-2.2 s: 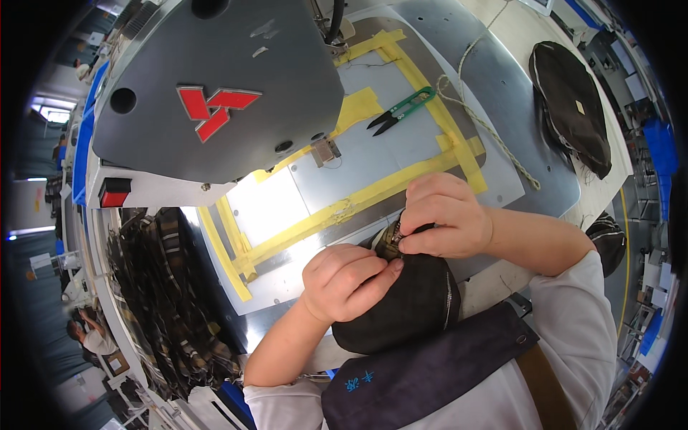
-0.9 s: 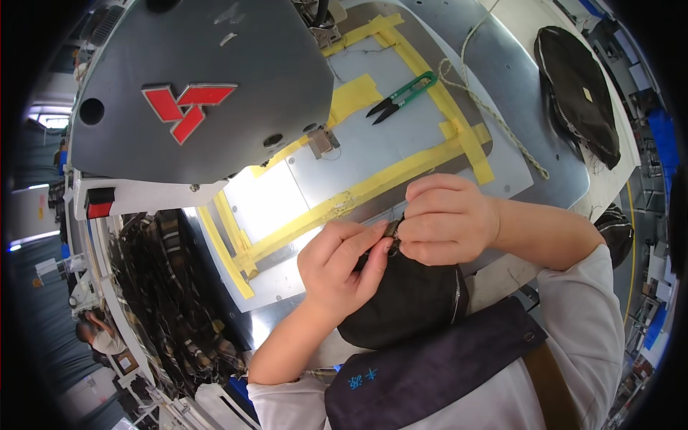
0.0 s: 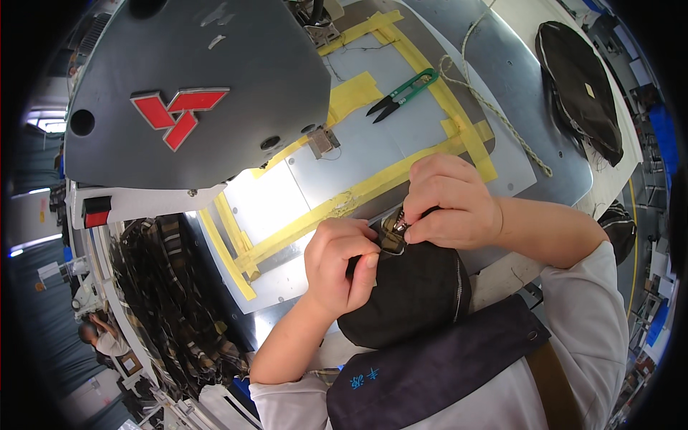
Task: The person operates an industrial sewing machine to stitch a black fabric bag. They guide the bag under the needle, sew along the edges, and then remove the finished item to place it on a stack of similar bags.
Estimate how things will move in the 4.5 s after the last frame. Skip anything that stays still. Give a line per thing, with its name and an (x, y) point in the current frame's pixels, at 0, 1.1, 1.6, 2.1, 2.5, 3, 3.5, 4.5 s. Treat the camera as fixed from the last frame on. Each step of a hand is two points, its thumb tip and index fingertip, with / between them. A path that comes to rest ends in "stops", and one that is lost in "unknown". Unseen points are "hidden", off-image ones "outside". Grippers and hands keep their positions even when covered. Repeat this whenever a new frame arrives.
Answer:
black zippered fabric bag: (406, 288) (436, 281) (438, 281) (409, 269) (412, 267) (416, 269) (398, 274) (409, 256)
left hand: (380, 249)/(373, 246) (411, 256)/(418, 251) (410, 256)/(419, 252) (330, 218)/(336, 197) (360, 211)/(357, 199) (370, 212)/(366, 209) (328, 249)/(277, 223) (349, 214)/(332, 180)
right hand: (405, 227)/(413, 233) (413, 214)/(433, 224) (412, 218)/(435, 223) (387, 203)/(389, 184) (385, 198)/(392, 196) (380, 188)/(387, 191) (405, 235)/(388, 215) (358, 169)/(363, 159)

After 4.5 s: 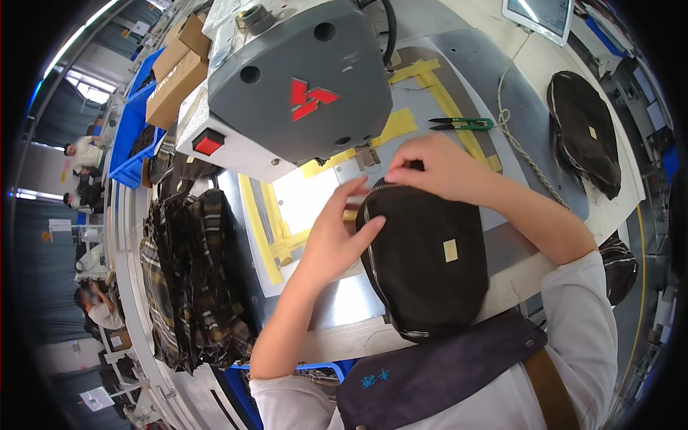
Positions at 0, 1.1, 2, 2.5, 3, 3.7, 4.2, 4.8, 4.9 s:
black zippered fabric bag: (425, 258) (428, 241) (430, 246) (433, 247) (435, 250) (435, 253) (436, 250) (439, 252) (441, 254)
left hand: (380, 217)/(370, 189) (390, 203)/(390, 183) (392, 194)/(392, 191) (388, 194)/(389, 193) (389, 196)/(389, 195) (383, 198)/(382, 199) (385, 198)/(380, 194) (390, 211)/(395, 201) (391, 212)/(397, 202)
right hand: (393, 180)/(398, 174) (409, 168)/(408, 161) (404, 182)/(401, 174) (409, 189)/(397, 185) (413, 199)/(402, 192) (405, 203)/(402, 196) (410, 197)/(407, 196) (411, 192)/(403, 179) (418, 201)/(413, 194)

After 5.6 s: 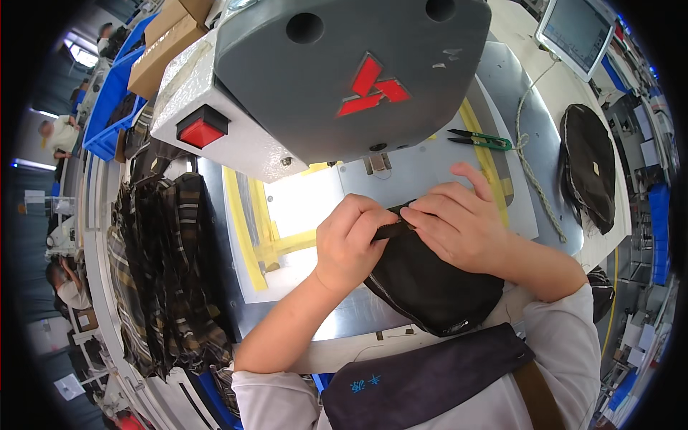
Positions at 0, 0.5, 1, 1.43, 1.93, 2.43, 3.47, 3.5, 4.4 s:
black zippered fabric bag: (435, 274) (436, 278) (432, 274) (429, 274) (429, 272) (427, 275) (421, 274) stops
left hand: (381, 226)/(387, 217) (388, 225)/(388, 215) (394, 216)/(387, 212) (387, 210)/(386, 207) (389, 211)/(386, 208) (389, 219)/(385, 208) (402, 222)/(390, 218) stops
right hand: (416, 222)/(415, 215) (420, 225)/(419, 217) (412, 217)/(408, 202) (408, 215)/(405, 207) (407, 208)/(410, 197) (411, 217)/(407, 204) (412, 214)/(413, 205) (412, 213)/(413, 204) (408, 208)/(410, 199)

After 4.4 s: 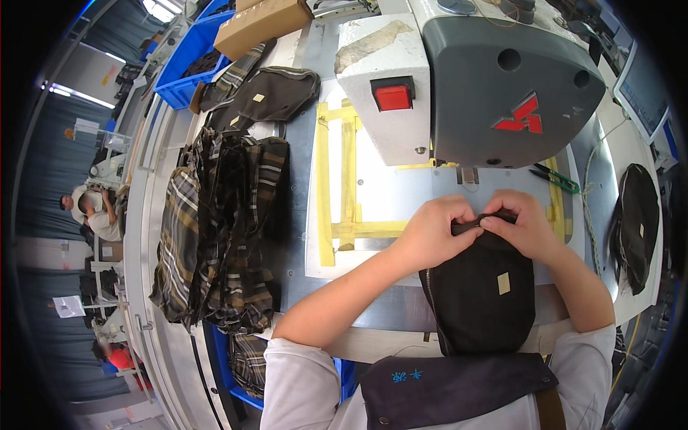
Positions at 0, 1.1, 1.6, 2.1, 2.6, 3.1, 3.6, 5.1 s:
left hand: (476, 231)/(463, 228) (472, 228)/(459, 223) (468, 230)/(458, 227) (467, 232)/(460, 228) (467, 230)/(464, 222) (468, 231)/(459, 225) (460, 227)/(462, 226) (466, 224)/(456, 222)

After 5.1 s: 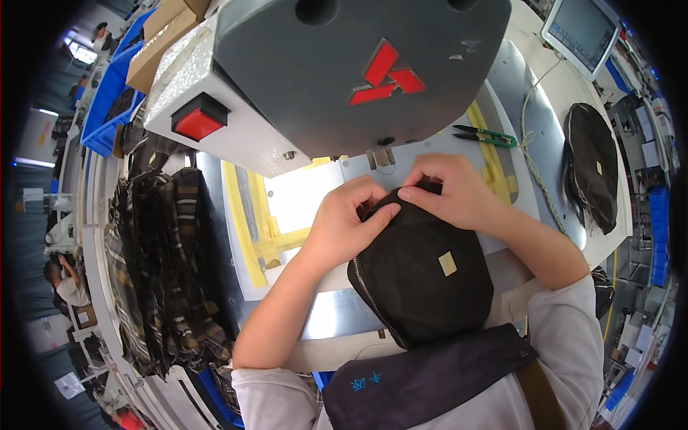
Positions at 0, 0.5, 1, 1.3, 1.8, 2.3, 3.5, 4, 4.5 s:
black zippered fabric bag: (423, 269) (416, 251) (417, 244) (418, 243) (414, 248) (418, 248) (423, 245) (424, 248) (423, 250)
left hand: (391, 210)/(381, 210) (364, 169)/(355, 167) (365, 154)/(356, 148) (361, 154)/(355, 149) (350, 175)/(371, 164) (354, 176)/(373, 164) (386, 193)/(386, 158) (381, 201)/(382, 162) (376, 203)/(379, 166)
right hand: (405, 195)/(413, 191) (392, 161)/(399, 159) (393, 146)/(395, 144) (388, 143)/(392, 140) (389, 150)/(394, 146) (390, 147)/(397, 141) (405, 145)/(409, 139) (411, 170)/(405, 158) (413, 175)/(406, 162)

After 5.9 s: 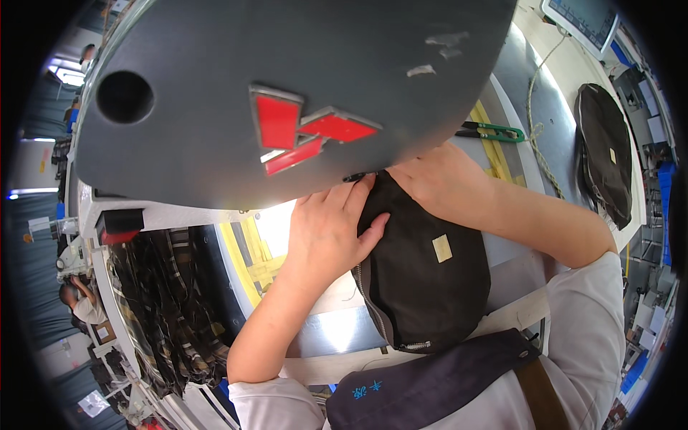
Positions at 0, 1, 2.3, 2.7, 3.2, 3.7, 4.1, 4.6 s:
black zippered fabric bag: (425, 263) (423, 255) (420, 256) (420, 248) (418, 249) (438, 246) (428, 308) (432, 310)
left hand: (374, 218)/(369, 179) (375, 202)/(366, 165) (385, 214)/(370, 175) (382, 202)/(364, 165) (382, 204)/(367, 168) (398, 199)/(387, 169) (403, 264)/(399, 244) (416, 266)/(408, 256)
right hand: (407, 182)/(402, 170) (408, 168)/(403, 158) (419, 175)/(394, 152) (412, 156)/(394, 140) (412, 159)/(394, 145) (431, 161)/(411, 146) (444, 259)/(428, 264) (510, 139)/(503, 117)

